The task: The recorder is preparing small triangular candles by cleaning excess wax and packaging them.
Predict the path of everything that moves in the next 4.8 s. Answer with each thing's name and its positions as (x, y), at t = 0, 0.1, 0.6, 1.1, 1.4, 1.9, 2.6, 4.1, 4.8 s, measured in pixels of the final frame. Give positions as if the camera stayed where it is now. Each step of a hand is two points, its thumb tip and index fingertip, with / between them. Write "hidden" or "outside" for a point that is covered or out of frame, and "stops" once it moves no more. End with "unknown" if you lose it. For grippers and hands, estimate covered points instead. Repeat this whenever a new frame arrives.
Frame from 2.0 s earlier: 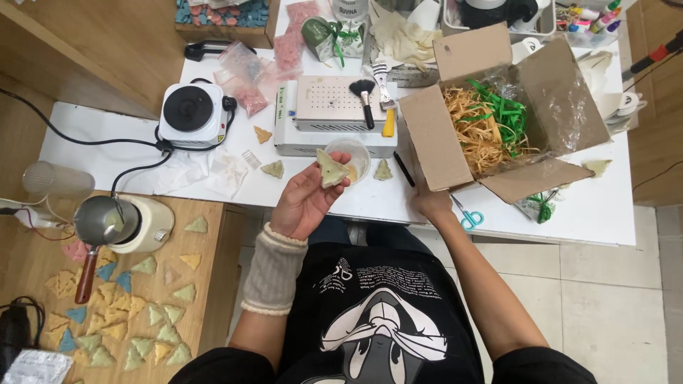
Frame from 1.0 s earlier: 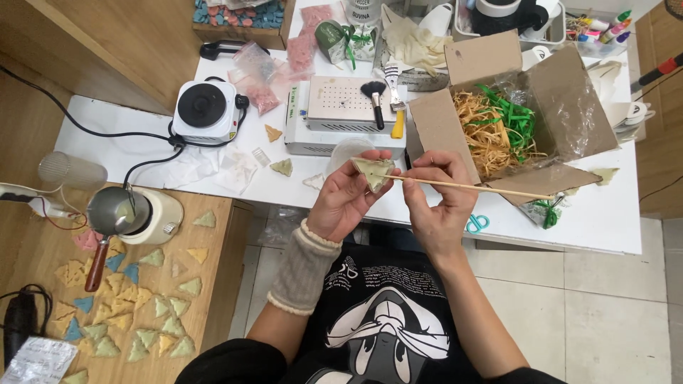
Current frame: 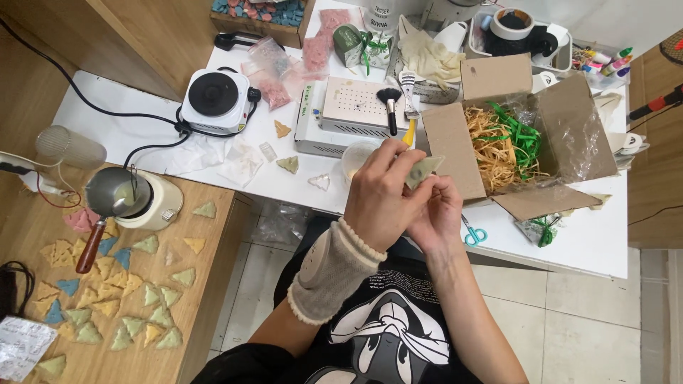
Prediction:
clear triangular mold with pale green wax: (423, 170) (424, 170) (403, 173) (401, 170) (395, 167) (399, 171) (386, 167) (388, 159) (372, 128)
wooden skewer: hidden hidden (507, 196) (481, 208) (471, 206) (480, 202) (449, 200) (427, 185) (449, 185)
left hand: (427, 181)/(420, 157) (431, 179)/(422, 156) (390, 174)/(409, 151) (391, 174)/(405, 149) (385, 171)/(396, 149) (392, 175)/(401, 155) (377, 171)/(385, 154) (375, 161)/(385, 145) (375, 132)/(378, 118)
right hand: (433, 177)/(415, 162) (436, 175)/(418, 161) (449, 188)/(444, 181) (429, 187)/(433, 185) (424, 186)/(424, 187) (458, 186)/(444, 185) (445, 187)/(428, 198) (431, 176)/(413, 186) (446, 177)/(434, 185)

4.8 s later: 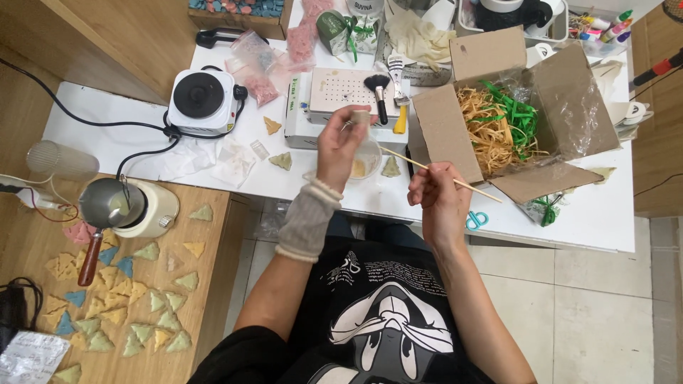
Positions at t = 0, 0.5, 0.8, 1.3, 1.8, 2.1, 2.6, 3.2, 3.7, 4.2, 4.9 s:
clear triangular mold with pale green wax: (359, 121) (363, 134) (354, 141) (359, 165) (358, 164) (354, 158) (352, 152) (346, 153) (349, 152) (350, 158) (354, 164)
wooden skewer: (440, 175) (438, 162) (426, 170) (424, 143) (422, 150) (412, 147) (408, 144) (410, 163) (401, 170) (402, 172) (388, 171)
left hand: (362, 124)/(364, 110) (349, 127)/(363, 114) (335, 135)/(359, 122) (350, 144)/(374, 158) (351, 146)/(374, 157) (349, 141)/(372, 152) (341, 137)/(366, 146) (351, 135)/(348, 150) (338, 137)/(358, 146) (339, 142)/(353, 146) (351, 146)/(350, 156)
right hand: (437, 166)/(425, 175) (421, 151)/(419, 156) (400, 157)/(401, 171) (398, 142)/(399, 161) (404, 145)/(398, 160) (400, 142)/(396, 158) (409, 138)/(401, 151) (394, 155)/(393, 171) (383, 159)/(383, 168) (387, 161)/(387, 172) (370, 161)/(370, 167)

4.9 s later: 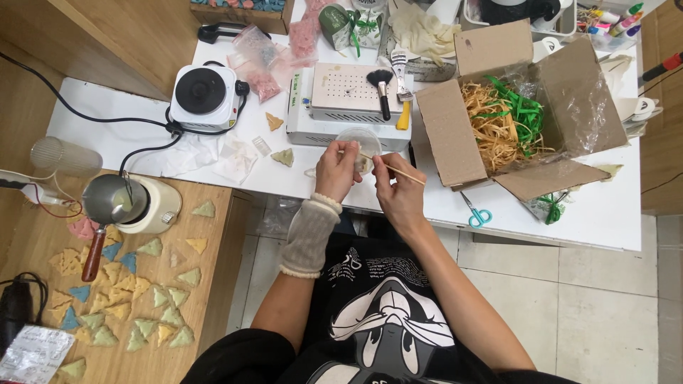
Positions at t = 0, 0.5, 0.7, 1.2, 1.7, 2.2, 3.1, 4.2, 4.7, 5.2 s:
clear triangular mold with pale green wax: (357, 161) (346, 157) (342, 153) (347, 153) (351, 153) (351, 153) (350, 154) (344, 148) (334, 77) (342, 95)
wooden skewer: (393, 169) (410, 151) (411, 152) (405, 156) (403, 159) (404, 160) (402, 159) (410, 152) (439, 144) (431, 142)
left hand: (355, 142)/(354, 153) (337, 139)/(348, 140) (332, 136)/(349, 137) (336, 135)/(357, 135) (338, 134)/(359, 135) (339, 134)/(361, 135) (339, 135)/(358, 136) (331, 127)/(353, 132) (330, 59)/(328, 75) (304, 76)/(319, 86)
right hand: (374, 158)/(374, 165) (398, 143)/(393, 156) (397, 146)/(395, 155) (387, 152)/(386, 159) (385, 152)/(386, 160) (385, 151)/(386, 160) (385, 151)/(387, 164) (414, 146)/(407, 156) (446, 139)/(438, 148) (438, 134)/(428, 146)

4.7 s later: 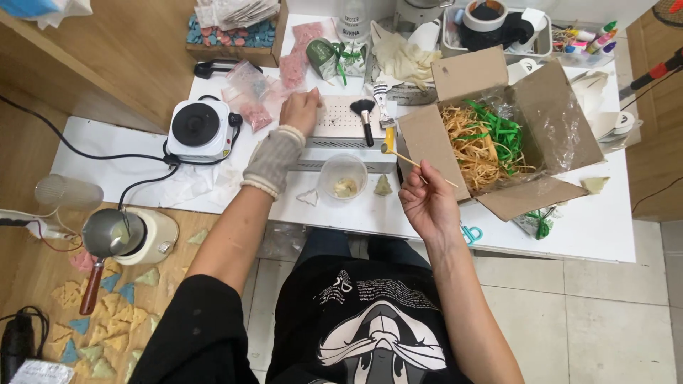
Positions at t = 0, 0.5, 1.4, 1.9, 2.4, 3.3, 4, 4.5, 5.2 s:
clear triangular mold with pale green wax: (319, 107) (318, 137) stops
wooden skewer: (420, 167) (411, 167) (192, 284) (145, 328) outside outside (4, 373) (91, 348) (277, 236)
clear plastic cup with small metal bits: hidden hidden outside outside outside outside outside (85, 360) (239, 264)
left hand: (315, 90)/(316, 104) (289, 108)/(304, 116) (145, 323)/(166, 306) (110, 383)/(132, 360) outside outside outside outside/(70, 382) (185, 255)/(216, 233)
right hand: (427, 162)/(420, 172) (417, 159)/(409, 171) (170, 300)/(188, 302) (126, 351)/(146, 349) outside outside outside/(8, 383) outside/(57, 334) (256, 288)/(258, 222)

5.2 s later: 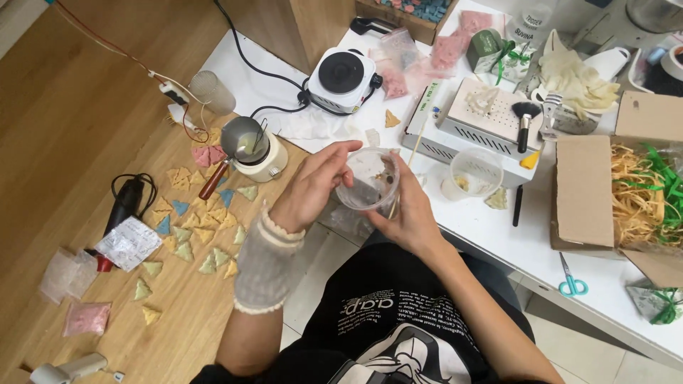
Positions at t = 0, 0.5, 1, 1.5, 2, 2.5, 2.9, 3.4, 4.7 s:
wooden skewer: (406, 171) (418, 167) (411, 168) (403, 169) (442, 157) (517, 156) (496, 154) (509, 175) (586, 240)
clear plastic cup with small metal bits: (368, 180) (377, 179) (372, 183) (362, 182) (363, 135) (361, 92) (365, 97) stops
left hand: (337, 150)/(358, 146) (358, 162)/(385, 139) (352, 167)/(368, 158) (308, 162)/(320, 159) (338, 125)/(332, 138) (347, 87)/(337, 93) (254, 103)/(242, 105) (359, 162)/(355, 150) (465, 165)/(467, 152)
right hand: (365, 211)/(396, 151) (369, 213)/(406, 152) (365, 214)/(395, 155) (358, 213)/(386, 152) (390, 189)/(439, 122) (466, 167)/(520, 123) (452, 170)/(494, 123) (476, 209)/(502, 142) (602, 228)/(568, 215)

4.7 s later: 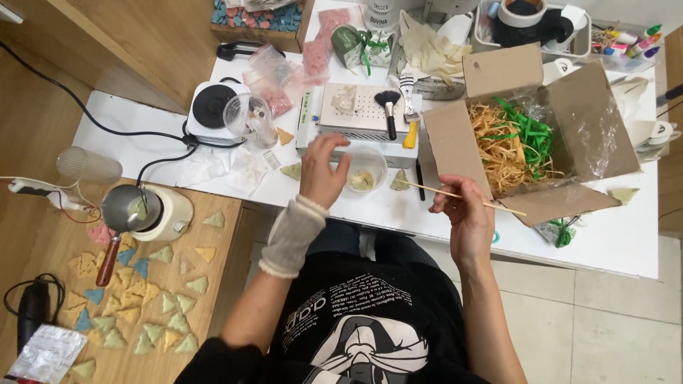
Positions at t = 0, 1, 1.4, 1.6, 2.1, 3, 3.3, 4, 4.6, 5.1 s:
clear triangular mold with pale green wax: (345, 100) (345, 100) (345, 100) (348, 89) (403, 151) (511, 196) (633, 234) (633, 207) (629, 217) (620, 236)
wooden skewer: (462, 197) (400, 184) (434, 173) (459, 175) (453, 158) (569, 197) (655, 283) (666, 247) (678, 204) (413, 227)
pale green triangular candle: (623, 195) (623, 195) (623, 195) (623, 195) (623, 195) (623, 195) (623, 195) (623, 195) (633, 164) (413, 176)
left hand: (350, 158)/(347, 145) (373, 176)/(374, 174) (388, 147)/(388, 137) (364, 104)/(342, 69) (404, 167)/(396, 140) (503, 221)/(518, 173) (553, 240)/(573, 187) (528, 201)/(532, 184) (487, 186)/(490, 178) (400, 150)/(428, 163)
right hand: (470, 183)/(443, 178) (371, 188)/(375, 168) (407, 176)/(411, 176) (422, 175)/(426, 177) (425, 159)/(426, 152) (527, 195)/(519, 189) (644, 240)/(635, 242) (621, 210)/(636, 202) (626, 188)/(627, 184) (419, 211)/(415, 177)

